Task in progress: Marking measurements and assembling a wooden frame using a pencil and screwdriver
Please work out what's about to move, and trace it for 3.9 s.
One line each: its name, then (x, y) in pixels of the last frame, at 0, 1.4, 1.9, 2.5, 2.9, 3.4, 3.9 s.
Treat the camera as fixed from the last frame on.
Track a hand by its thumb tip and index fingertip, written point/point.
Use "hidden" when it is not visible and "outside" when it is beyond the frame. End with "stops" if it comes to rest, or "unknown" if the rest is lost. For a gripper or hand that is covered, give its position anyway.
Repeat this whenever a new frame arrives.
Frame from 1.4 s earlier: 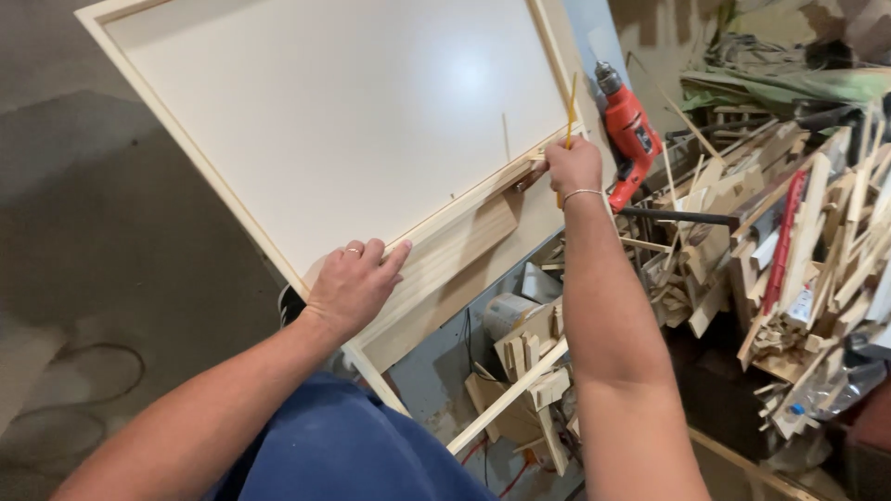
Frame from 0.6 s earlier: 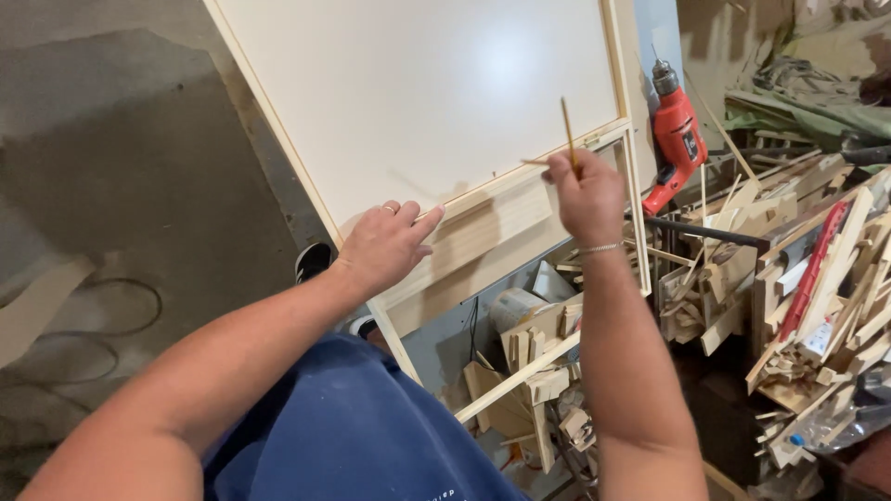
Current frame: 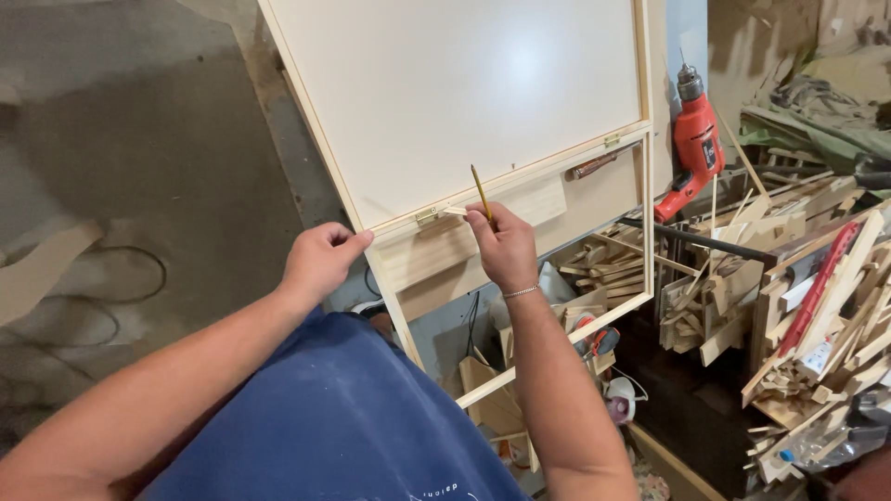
yellow screwdriver: (486, 206) (445, 325) (510, 319) (517, 252) (511, 247) (511, 245) (495, 236)
left hand: (370, 237)/(357, 251) (404, 304)/(398, 277) (434, 322)/(416, 313) (404, 240)/(418, 233) (399, 242)/(418, 233) (380, 257)/(394, 240) (372, 261)/(389, 241)
right hand: (474, 213)/(469, 209) (453, 349)/(440, 334) (533, 321)/(533, 308) (536, 250)/(537, 249) (531, 246)/(532, 247) (531, 244)/(534, 248) (510, 238)/(509, 241)

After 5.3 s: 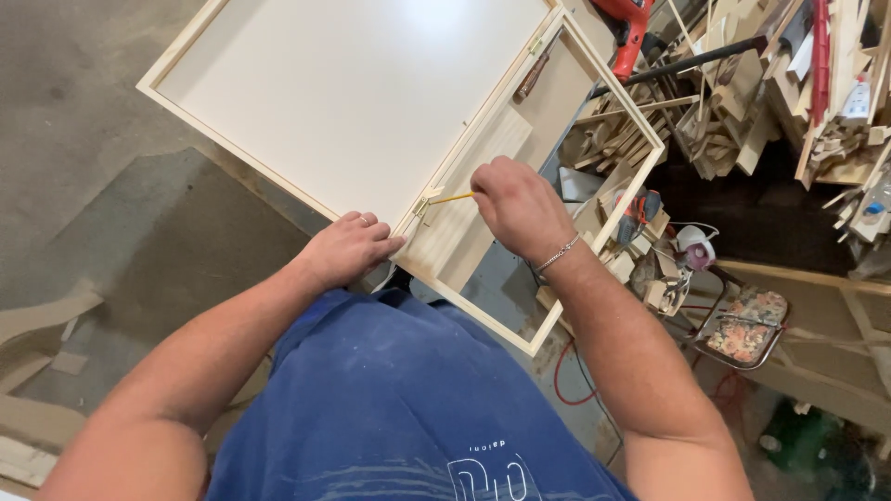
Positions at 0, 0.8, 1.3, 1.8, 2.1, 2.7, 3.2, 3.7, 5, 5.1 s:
yellow screwdriver: (466, 195) (465, 194) (469, 197) (497, 188) (552, 198) (495, 252) (501, 251) (473, 249) (484, 255) (488, 249)
small screw: (464, 122) (464, 122) (464, 122) (464, 122) (464, 122) hidden hidden (410, 197) (417, 210) (417, 210)
left hand: (389, 257)/(394, 246) (411, 251)/(421, 212) (406, 250)/(418, 215) (406, 252)/(419, 218) (415, 216)/(412, 205) (456, 124)/(452, 127) (420, 128)/(417, 123) (393, 187)/(394, 183) (407, 207)/(411, 204) (410, 206)/(412, 204)
right hand: (476, 194)/(481, 192) (469, 187)/(484, 184) (478, 187)/(483, 187) (514, 186)/(508, 179) (535, 224)/(536, 208) (494, 278)/(490, 267) (502, 274)/(496, 263) (488, 271)/(488, 255) (505, 267)/(505, 259) (511, 261)/(516, 258)

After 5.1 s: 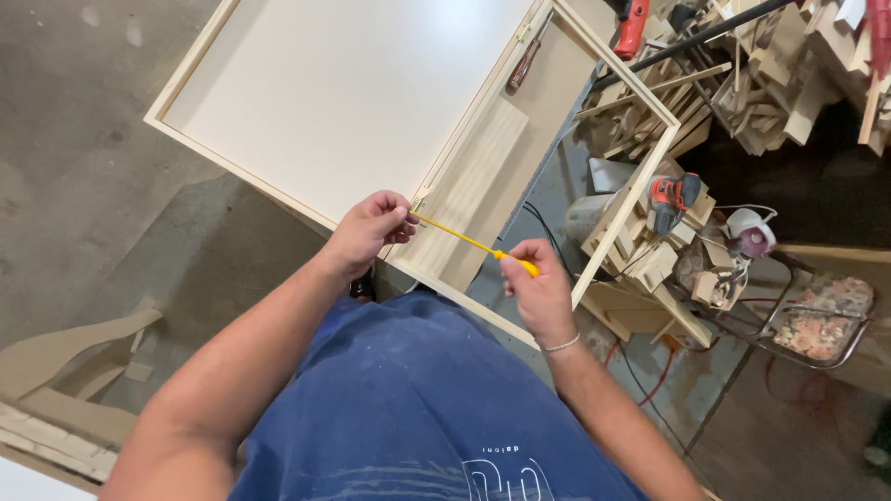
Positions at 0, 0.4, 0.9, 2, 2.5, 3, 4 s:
yellow screwdriver: (483, 248) (479, 213) (473, 218) (472, 226) (446, 213) stops
small screw: (409, 213) (408, 200) (390, 204) (402, 217) hidden hidden hidden
left hand: (405, 210)/(407, 207) (403, 193)/(407, 189) (388, 203)/(389, 196) (399, 220)/(404, 212) (408, 219)/(410, 218) (412, 218)/(415, 216) (416, 220)/(417, 216)
right hand: (508, 259)/(513, 255) (500, 214)/(508, 214) (499, 218)/(504, 216) (491, 229)/(497, 224) (452, 213)/(458, 209) (449, 209)/(454, 203) (455, 204)/(463, 198)

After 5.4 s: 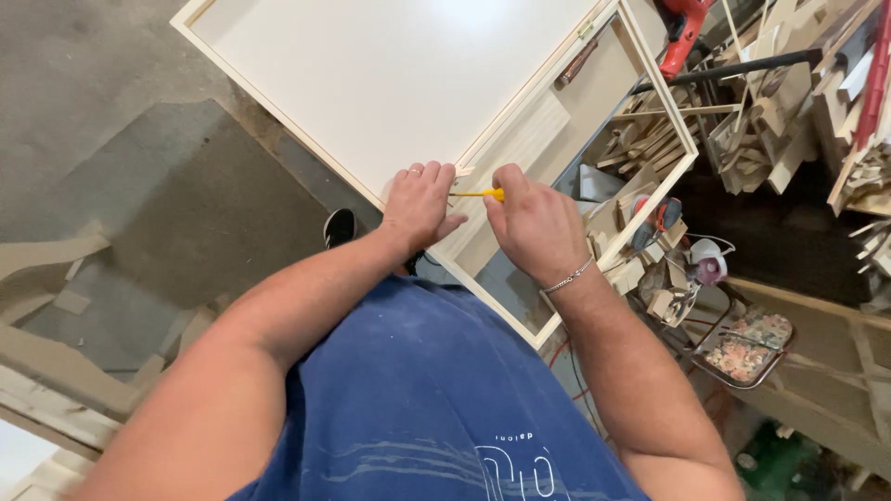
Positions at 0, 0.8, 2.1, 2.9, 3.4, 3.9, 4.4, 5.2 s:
yellow screwdriver: (483, 193) (490, 199) (494, 207) (496, 203) (487, 198) stops
left hand: (460, 222)/(449, 178) (458, 209)/(443, 193) (465, 223)/(446, 201) (473, 254)/(456, 204) (472, 254)/(455, 205) (476, 250)/(442, 217) (452, 252)/(414, 234) (465, 262)/(415, 235)
right hand: (487, 202)/(503, 189) (495, 204)/(507, 190) (498, 212)/(510, 190) (503, 207)/(518, 188) (495, 197)/(510, 179) (502, 197)/(511, 176) (503, 197)/(512, 176) (512, 190)/(523, 186)

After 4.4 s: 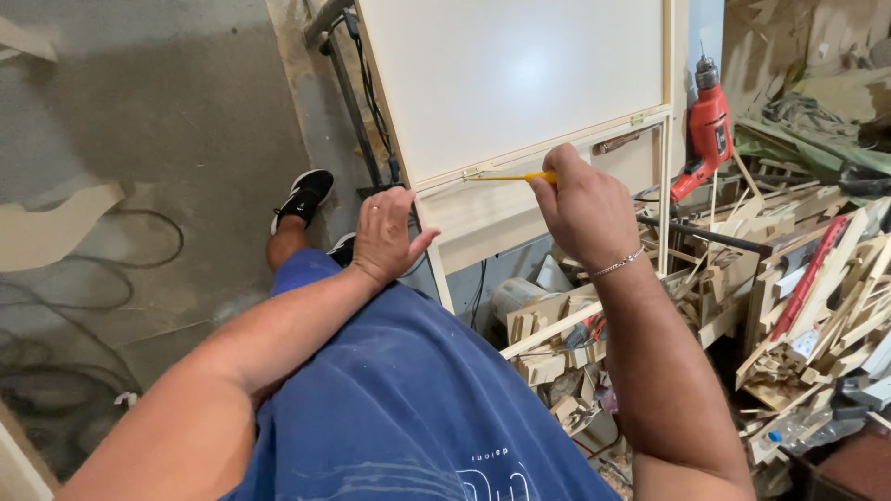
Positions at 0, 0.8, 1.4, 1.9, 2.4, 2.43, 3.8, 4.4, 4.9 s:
yellow screwdriver: (522, 177) (518, 183) (518, 194) (513, 186) (509, 187) (515, 189) (542, 185) (533, 179) (542, 183)
left hand: (439, 231)/(412, 194) (444, 250)/(413, 195) stops
right hand: (535, 184)/(551, 171) (543, 185)/(555, 186) (542, 204)/(552, 208) (538, 199)/(546, 199) (538, 199)/(542, 199) (535, 197)/(540, 198) (545, 185)/(565, 193) (553, 191)/(544, 159) (551, 178)/(552, 186)

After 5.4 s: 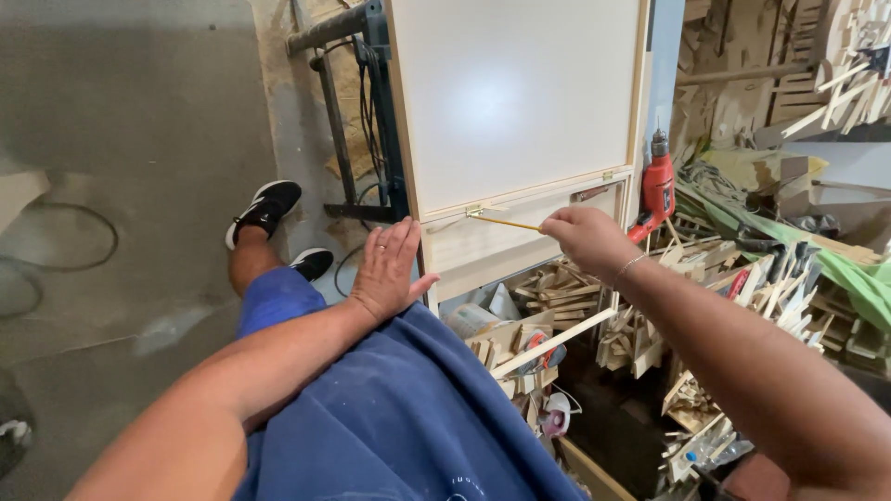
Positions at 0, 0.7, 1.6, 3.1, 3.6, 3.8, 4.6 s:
yellow screwdriver: (533, 228) (514, 224) (515, 229) (523, 229) (516, 225) (527, 225) (528, 233)
left hand: (438, 279)/(417, 226) (438, 278)/(418, 224) (440, 278)/(419, 224) (497, 225)/(490, 229) (460, 283)/(466, 224) stops
right hand: (541, 230)/(541, 238) (537, 237)/(536, 236) (526, 239)/(523, 234) (562, 255)/(538, 234) (558, 239)/(533, 227) (537, 235)/(535, 224) (531, 242)/(534, 231)

